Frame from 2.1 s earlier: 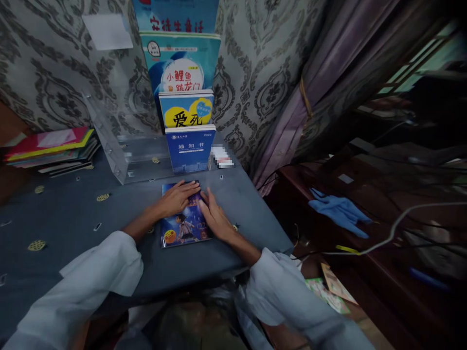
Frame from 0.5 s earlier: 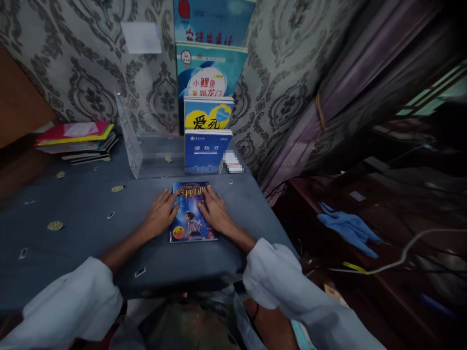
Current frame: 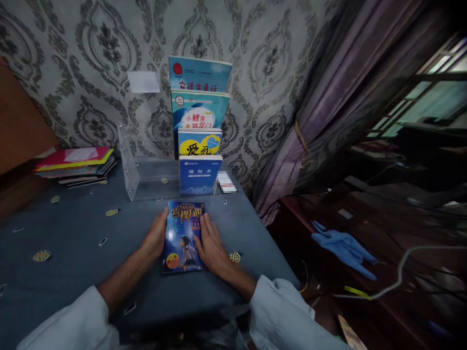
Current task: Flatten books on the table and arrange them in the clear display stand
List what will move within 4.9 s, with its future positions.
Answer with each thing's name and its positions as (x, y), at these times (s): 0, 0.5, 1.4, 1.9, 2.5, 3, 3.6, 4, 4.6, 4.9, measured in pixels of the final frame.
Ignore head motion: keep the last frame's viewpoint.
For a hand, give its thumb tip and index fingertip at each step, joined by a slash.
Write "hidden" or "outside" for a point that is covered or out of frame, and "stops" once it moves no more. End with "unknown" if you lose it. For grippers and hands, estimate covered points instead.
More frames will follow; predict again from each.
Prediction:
dark blue illustrated book with gold title: (184, 235) (192, 225) (196, 211) (199, 172) (200, 174) stops
left hand: (169, 205)/(179, 212) (174, 195)/(182, 198) (179, 222)/(174, 205) (183, 172)/(178, 158) (185, 178)/(181, 172) (186, 175)/(177, 151) (184, 175)/(180, 159) (182, 175)/(180, 160) (182, 176)/(180, 160) (180, 175)/(175, 157)
right hand: (194, 236)/(198, 216) (203, 216)/(200, 207) (211, 220)/(210, 208) (211, 173)/(213, 165) (212, 178)/(213, 172) (214, 177)/(217, 165) (212, 172)/(217, 156) (212, 173)/(217, 156) (212, 173)/(217, 157) (215, 170)/(222, 153)

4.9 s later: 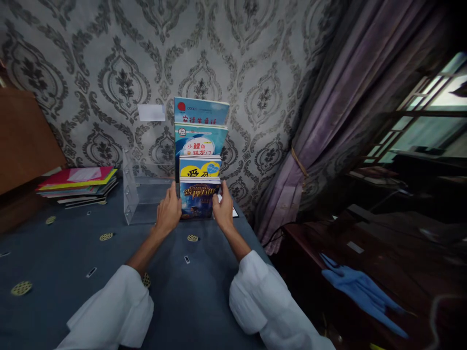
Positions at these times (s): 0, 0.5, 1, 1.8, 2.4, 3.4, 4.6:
left hand: (178, 199)/(175, 180) (165, 211)/(168, 199) (183, 209)/(177, 191) (186, 212)/(181, 192) (186, 201)/(179, 181) (144, 212)/(152, 205) (114, 182)/(107, 175)
right hand: (214, 194)/(221, 178) (208, 210)/(200, 204) (212, 199)/(217, 186) (210, 202)/(217, 187) (211, 197)/(219, 182) (183, 232)/(182, 239) (153, 258)/(150, 265)

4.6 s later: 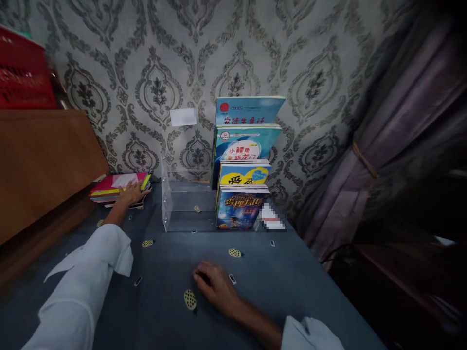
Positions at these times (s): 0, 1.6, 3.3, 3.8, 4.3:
pink picture puzzle book: (120, 183) (114, 185) (117, 238) (120, 238) (133, 264)
left hand: (150, 189)/(143, 182) (119, 200)/(123, 198) (105, 233)/(97, 229) (105, 231)/(95, 227) (121, 257)/(112, 245)

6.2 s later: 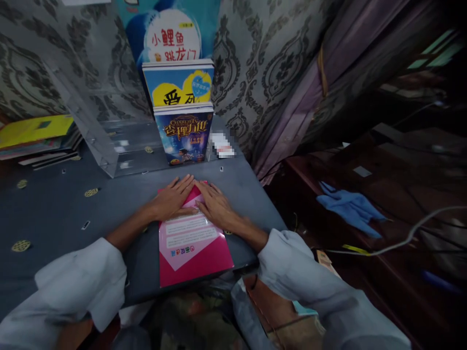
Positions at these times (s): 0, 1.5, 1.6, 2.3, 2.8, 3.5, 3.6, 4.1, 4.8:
pink picture puzzle book: (191, 231) (186, 212) stops
left hand: (197, 212)/(198, 182) (173, 198)/(174, 178) (171, 199)/(169, 179) (171, 198)/(170, 179) (201, 211)/(208, 196) (215, 263)/(227, 243) (215, 265)/(225, 241) (173, 197)/(174, 178) (169, 285)/(178, 241)
right hand: (197, 202)/(191, 182) (205, 198)/(196, 191) (203, 196)/(194, 191) (199, 184)/(192, 175) (200, 180)/(192, 173) (197, 183)/(192, 173) stops

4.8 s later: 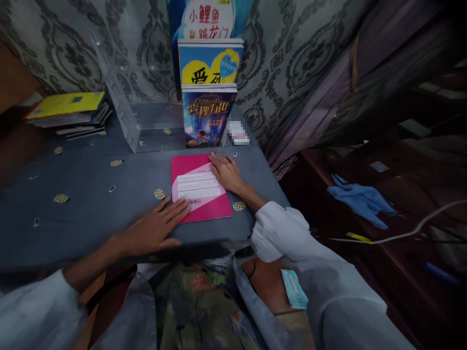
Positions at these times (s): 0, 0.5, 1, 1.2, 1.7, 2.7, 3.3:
pink picture puzzle book: (199, 186) (200, 185) (200, 183) (200, 184) (199, 186) (202, 192) (202, 200)
left hand: (183, 242)/(193, 207) (226, 255)/(242, 217) (230, 252)/(241, 217) (231, 250)/(238, 220) (231, 249)/(242, 217) (190, 175)/(187, 160) (192, 181)/(190, 164)
right hand: (211, 166)/(206, 157) (211, 164)/(205, 157) (177, 189)/(169, 180) (168, 186)/(164, 168) (193, 171)/(197, 156) (206, 189)/(205, 171) (217, 248)/(210, 212)

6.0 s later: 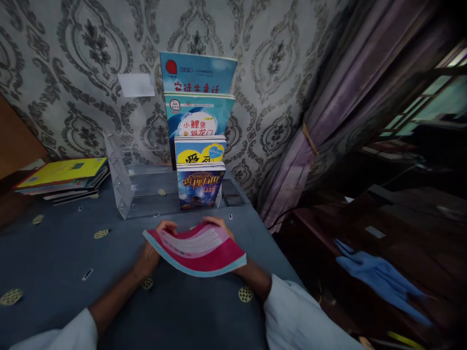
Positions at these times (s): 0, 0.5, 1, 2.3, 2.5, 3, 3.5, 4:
pink picture puzzle book: (196, 248) (195, 245) (188, 224) (194, 262) stops
left hand: (170, 234)/(174, 227) (166, 230)/(173, 229) (157, 224)/(168, 235) (172, 236)/(169, 222) (171, 239)/(171, 229) (173, 239)/(174, 226) stops
right hand: (202, 246)/(205, 220) (203, 243)/(204, 222) (211, 232)/(207, 236) (208, 221)/(206, 223) (208, 221)/(207, 221) (210, 221)/(209, 218) (175, 250)/(168, 232) (207, 232)/(201, 218)

